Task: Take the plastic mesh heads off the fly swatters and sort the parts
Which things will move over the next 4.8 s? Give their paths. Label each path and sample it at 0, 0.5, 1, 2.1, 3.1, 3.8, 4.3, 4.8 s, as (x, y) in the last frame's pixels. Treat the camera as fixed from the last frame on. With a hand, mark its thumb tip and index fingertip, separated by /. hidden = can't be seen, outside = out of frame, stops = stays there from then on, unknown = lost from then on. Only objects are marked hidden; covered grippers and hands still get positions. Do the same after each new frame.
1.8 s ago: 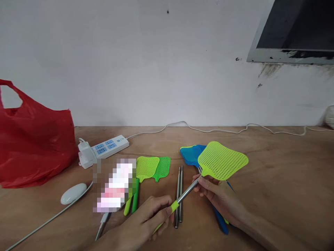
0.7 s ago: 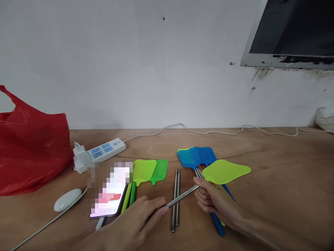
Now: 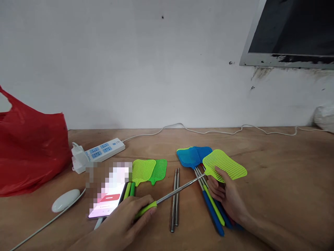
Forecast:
lime green fly swatter: (216, 168) (201, 177) (208, 169) (194, 158) (191, 162) stops
green handle grip: (132, 190) (132, 190) (132, 190) hidden (154, 191) (154, 201) (159, 205) (160, 207)
telescopic metal rod: (177, 197) (177, 197) (177, 197) (177, 197) (177, 197) (195, 207) (196, 196) (196, 188)
left hand: (156, 209)/(151, 221) (159, 205)/(158, 215) (169, 198)/(165, 212) (151, 192)/(149, 197) (155, 204)/(149, 213) (157, 205)/(149, 214) (161, 208)/(153, 218) (162, 208)/(153, 219)
right hand: (211, 167)/(219, 186) (195, 175)/(201, 197) (191, 174)/(185, 176) (198, 166)/(206, 177) (188, 193)/(180, 193) (186, 196)/(195, 197) (194, 183)/(201, 190) (192, 182)/(197, 187)

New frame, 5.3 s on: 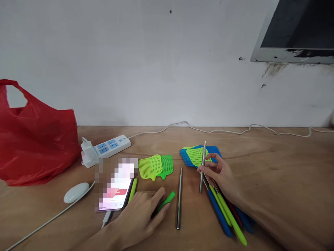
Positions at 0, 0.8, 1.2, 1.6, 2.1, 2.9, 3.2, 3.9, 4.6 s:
green mesh swatter head: (167, 165) (167, 165) (167, 165) (167, 165) (168, 169) (171, 180) (170, 196) (168, 206) (169, 204)
green handle grip: (166, 202) (168, 203) (171, 208) (215, 207) (220, 211) (221, 211) (226, 213) stops
telescopic metal rod: (202, 167) (194, 179) (193, 187) (214, 169) (211, 172) stops
left hand: (167, 205)/(164, 208) (169, 208)/(166, 209) (174, 211)/(168, 217) (167, 197)/(169, 180) (167, 200)/(170, 184) (167, 202)/(174, 190) (168, 213)/(173, 186) (162, 232)/(165, 198) (167, 233)/(163, 198)
right hand: (200, 165)/(204, 161) (198, 172)/(197, 174) (191, 188)/(189, 187) (211, 159)/(209, 170) (207, 160)/(206, 171) (206, 161)/(205, 172) stops

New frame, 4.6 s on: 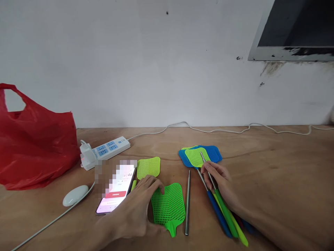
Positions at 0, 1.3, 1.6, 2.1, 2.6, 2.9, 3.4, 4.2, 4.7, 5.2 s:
green mesh swatter head: (169, 205) (160, 180) (159, 179) (159, 179) (162, 184) (162, 185) (164, 176) (222, 153) (228, 174) (227, 172)
green handle grip: (226, 213) (242, 220) (244, 221) (243, 223) (247, 230) (248, 234) (242, 234) (167, 198) (163, 203) (159, 204)
telescopic metal rod: (208, 172) (200, 190) (200, 195) (200, 197) (204, 206) (204, 209) (204, 205) (192, 178) (187, 190) (187, 197)
left hand: (166, 234)/(163, 199) (158, 178)/(157, 169) (157, 177)/(157, 169) (158, 177)/(159, 169) (157, 181)/(157, 168) (157, 184)/(156, 169) (148, 167)/(154, 167) (165, 185)/(163, 204) (170, 204)/(167, 212) (177, 207)/(174, 220)
right hand: (204, 162)/(202, 174) (191, 183)/(187, 184) (190, 189)/(189, 191) (190, 191)/(190, 192) (189, 199)/(188, 200) (188, 201)/(189, 202) (188, 192)/(186, 196) (203, 168)/(197, 171) (198, 174)/(197, 188) (193, 176)/(209, 196)

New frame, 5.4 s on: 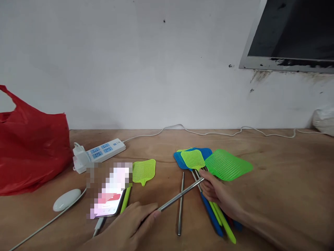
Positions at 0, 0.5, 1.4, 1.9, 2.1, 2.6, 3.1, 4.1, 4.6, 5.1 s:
green mesh swatter head: (228, 165) (231, 166) (217, 167) (185, 151) (187, 156) (191, 159) stops
green handle grip: (151, 206) (148, 207) (165, 200) (225, 212) (224, 213) (226, 220) stops
lime handle grip: (125, 199) (125, 199) (125, 199) (125, 199) (125, 199) (125, 199) (137, 204) (156, 210) (160, 205) (165, 207)
telescopic metal rod: (181, 195) (184, 188) (185, 186) (201, 179) (202, 183) (200, 178) stops
telescopic metal rod: (181, 205) (181, 205) (181, 205) (181, 205) (180, 205) (165, 205) (157, 202) (161, 203) (172, 191) (182, 195)
left hand: (161, 211)/(157, 228) (154, 211)/(151, 220) (170, 201)/(171, 208) (169, 223)/(191, 206) (170, 225)/(192, 212) (165, 209)/(162, 183) (145, 195)/(151, 183) (160, 203)/(152, 214) (159, 211)/(158, 216) (167, 214)/(167, 216)
right hand: (198, 169)/(213, 188) (214, 165)/(219, 186) (193, 174)/(188, 182) (189, 163)/(197, 175) (190, 168)/(203, 177) (195, 169)/(196, 171) (193, 173)/(194, 179) (192, 177)/(194, 183) (191, 179)/(192, 185) (186, 182)/(184, 192)

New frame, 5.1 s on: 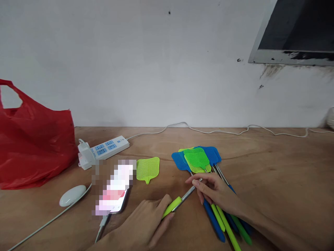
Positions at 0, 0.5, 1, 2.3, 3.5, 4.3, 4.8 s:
lime mesh swatter head: (148, 169) (148, 169) (148, 169) (148, 168) (167, 186) (169, 197) (165, 190)
lime handle grip: (171, 208) (167, 194) (166, 194) (219, 213) (230, 216) (230, 221) (231, 221)
telescopic metal rod: (187, 195) (199, 169) (194, 177) (210, 169) (205, 174) (203, 178) (202, 179)
left hand: (172, 214)/(171, 215) (166, 199)/(167, 202) (166, 198)/(168, 203) (166, 194)/(165, 176) (164, 200)/(166, 181) (170, 221)/(163, 188) (165, 199)/(162, 172)
right hand: (191, 181)/(189, 191) (219, 155)/(217, 162) (212, 159)/(210, 167) (207, 164)/(204, 174) (202, 166)/(199, 180) (200, 170)/(197, 186) (199, 171)/(192, 180)

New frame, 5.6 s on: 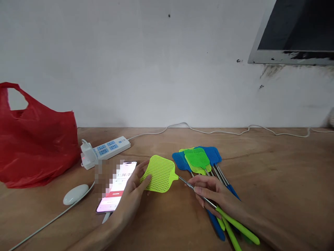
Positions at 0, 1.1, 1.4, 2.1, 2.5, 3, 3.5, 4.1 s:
lime mesh swatter head: (160, 174) (162, 177) (166, 180) (212, 153) (210, 152) (214, 155) (213, 161) (218, 160)
lime handle grip: (237, 225) (242, 233) (245, 236) (181, 224) (176, 220) (175, 199) (173, 209) (168, 207)
telescopic metal rod: (198, 192) (201, 204) (207, 209) (195, 189) (193, 186) (189, 183) (186, 194) (187, 188)
left hand: (154, 171)/(152, 160) (159, 181)/(156, 161) (163, 185)/(162, 163) (161, 182)/(163, 180) (168, 189)/(170, 192) (177, 201)/(176, 204) (179, 211)/(176, 215) (177, 204)/(171, 215)
right hand: (193, 187)/(187, 187) (190, 195)/(184, 200) (189, 194)/(185, 200) (200, 172)/(196, 174) (199, 173)/(194, 170) (199, 173)/(194, 170) (196, 179)/(192, 181) (201, 175)/(199, 173)

